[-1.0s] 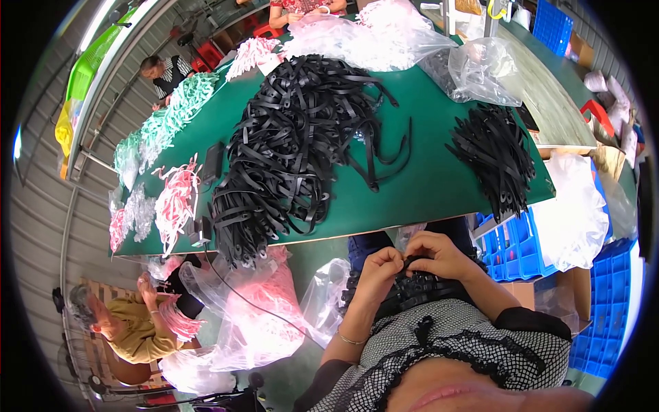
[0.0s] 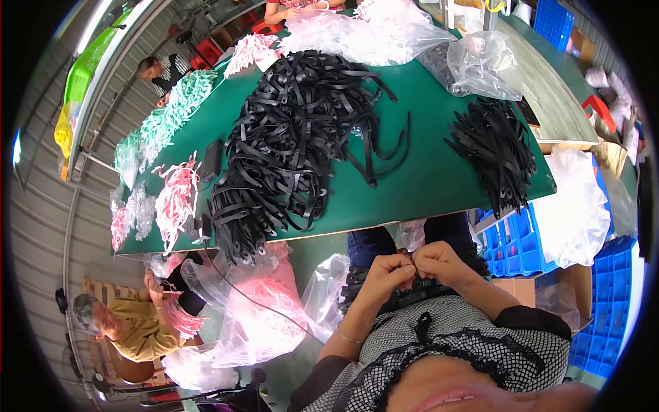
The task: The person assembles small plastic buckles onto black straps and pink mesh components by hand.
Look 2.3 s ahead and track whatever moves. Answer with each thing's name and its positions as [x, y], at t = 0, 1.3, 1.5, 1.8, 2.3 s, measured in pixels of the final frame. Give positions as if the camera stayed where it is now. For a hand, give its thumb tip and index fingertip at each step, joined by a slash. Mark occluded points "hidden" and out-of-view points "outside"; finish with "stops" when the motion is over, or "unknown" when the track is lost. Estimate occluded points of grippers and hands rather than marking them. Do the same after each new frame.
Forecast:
black strap with small buckle: [413, 265] [426, 270] hidden hidden hidden
left hand: [413, 266]/[413, 272] [379, 298]/[383, 282] [360, 313]/[364, 300] [355, 307]/[355, 292] [377, 198]/[374, 191]
right hand: [417, 261]/[423, 273] [448, 280]/[446, 268] [444, 287]/[443, 276] [483, 160]/[486, 150] [486, 151]/[482, 144]

